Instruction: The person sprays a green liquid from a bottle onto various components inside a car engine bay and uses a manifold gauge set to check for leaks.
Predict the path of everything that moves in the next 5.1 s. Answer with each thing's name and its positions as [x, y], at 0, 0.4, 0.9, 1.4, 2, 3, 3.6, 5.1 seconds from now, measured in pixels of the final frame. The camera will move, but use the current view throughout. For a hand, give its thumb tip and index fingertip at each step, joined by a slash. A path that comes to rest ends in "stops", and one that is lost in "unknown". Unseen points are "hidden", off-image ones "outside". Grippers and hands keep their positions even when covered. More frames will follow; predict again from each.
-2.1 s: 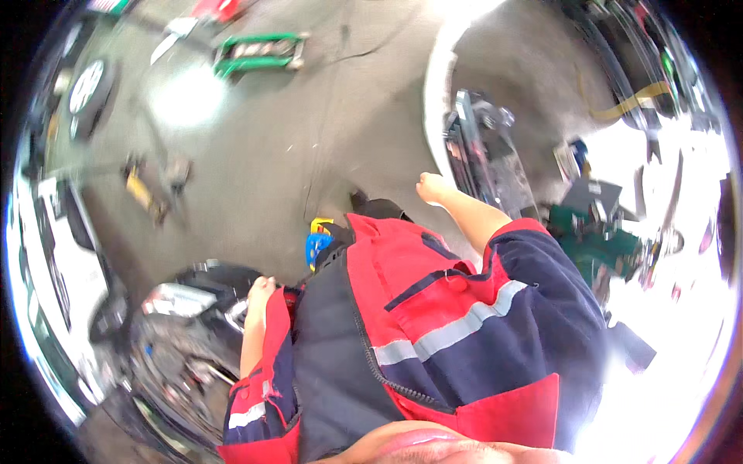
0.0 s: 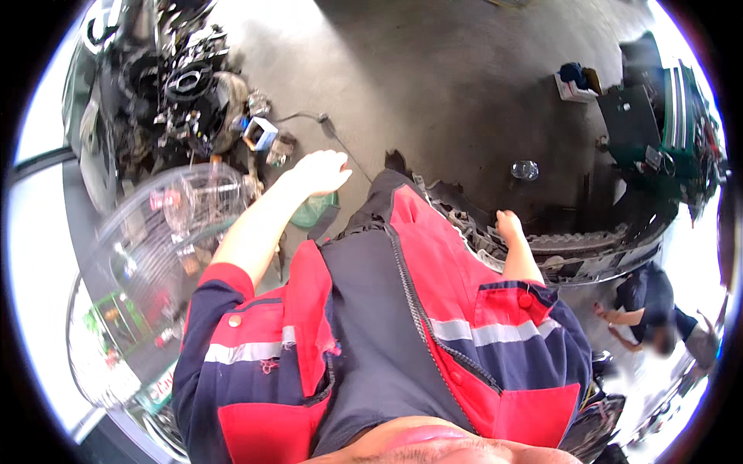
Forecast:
green spray bottle: hidden hidden hidden hidden hidden outside [339, 186] [473, 397]
left hand: [350, 172]/[340, 168] [396, 59]/[391, 55] [325, 31]/[318, 36] outside [435, 12]/[438, 24] [462, 90]/[469, 100] [481, 59]/[484, 59] [506, 226]/[503, 211]
right hand: [497, 217]/[498, 220] [494, 236]/[494, 238] outside unknown

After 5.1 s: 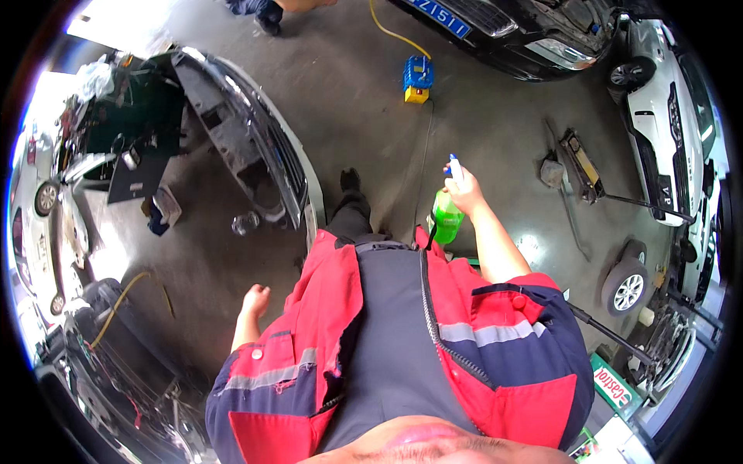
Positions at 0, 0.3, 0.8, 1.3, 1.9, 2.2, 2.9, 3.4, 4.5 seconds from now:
green spray bottle: [448, 213] [468, 169] [449, 33] outside outside outside outside stops
left hand: [268, 287]/[263, 289] [262, 182]/[256, 186] [255, 71]/[249, 76] [283, 5]/[277, 10] outside outside outside outside outside
right hand: [447, 179]/[447, 165] [472, 135]/[472, 129] [451, 22]/[452, 19] outside outside outside outside outside outside

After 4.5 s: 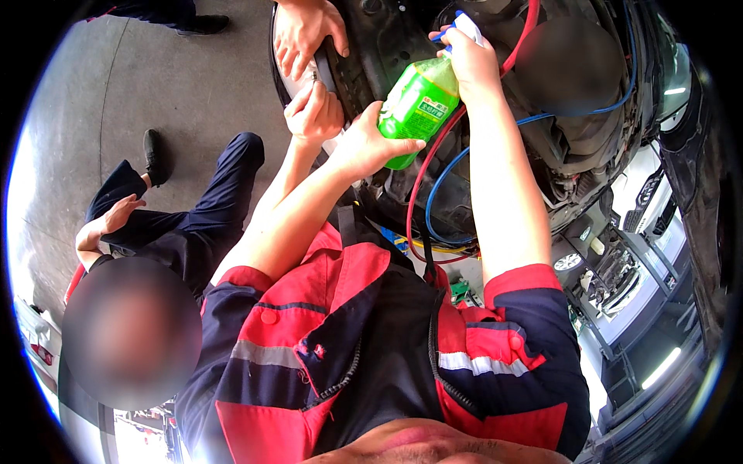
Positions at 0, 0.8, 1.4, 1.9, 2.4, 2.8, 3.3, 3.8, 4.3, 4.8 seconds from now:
green spray bottle: [421, 104] [417, 84] [420, 89] [416, 72] [423, 85] [423, 92] [424, 84] [428, 93] [431, 97] [436, 97]
left hand: [420, 145]/[385, 111] [411, 118]/[367, 92] [416, 120]/[383, 95] [416, 107]/[390, 88] [422, 121]/[385, 92] [420, 127]/[385, 98] [421, 117]/[385, 91] [421, 124]/[390, 96] [424, 127]/[393, 97] [426, 130]/[392, 94]
right hand: [445, 33]/[439, 30] [449, 19]/[440, 17] [437, 11]/[431, 10] outside [437, 5]/outside [441, 12]/outside [439, 1]/outside [442, 17]/[437, 17] [444, 15]/[438, 6] [456, 16]/outside

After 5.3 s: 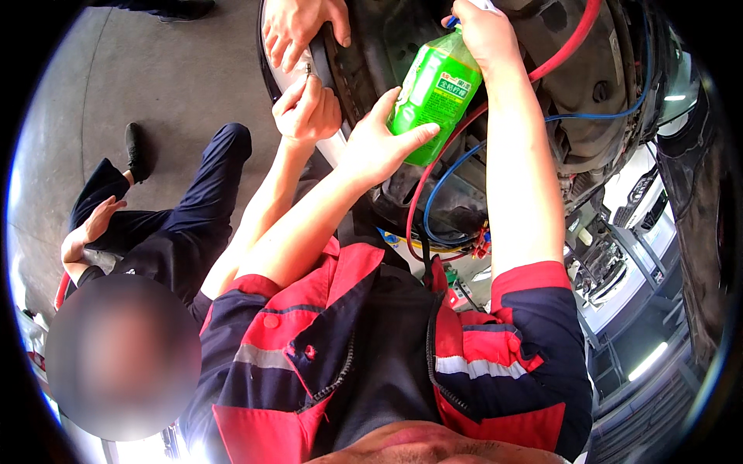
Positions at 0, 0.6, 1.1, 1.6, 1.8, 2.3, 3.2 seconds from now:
green spray bottle: [438, 93] [435, 93] [453, 170] [611, 197] [610, 140] [604, 51] [610, 75]
left hand: [429, 129]/[395, 92] [428, 134]/[384, 85] [412, 211]/[387, 148] [401, 24]/outside [387, 22]/outside [384, 29]/outside [404, 26]/[402, 0]
right hand: [455, 3]/outside [480, 12]/outside [511, 155]/[493, 111] [640, 178]/[648, 157] [637, 91]/[637, 85] [622, 12]/[619, 11] [626, 23]/[632, 28]

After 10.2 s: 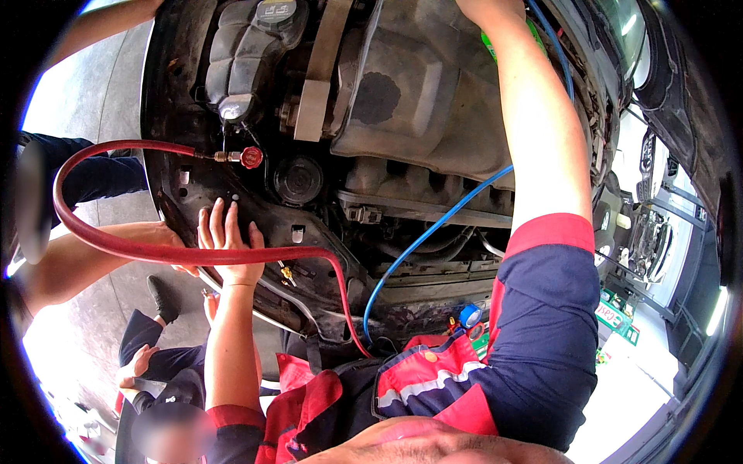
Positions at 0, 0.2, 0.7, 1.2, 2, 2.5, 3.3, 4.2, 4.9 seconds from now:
green spray bottle: [502, 37] [501, 38] [506, 39] [533, 48] [506, 47] [505, 46] [506, 90] [508, 124] [357, 247]
right hand: outside outside outside outside outside outside [490, 7]/outside [573, 97]/[568, 78] [312, 195]/[302, 186]

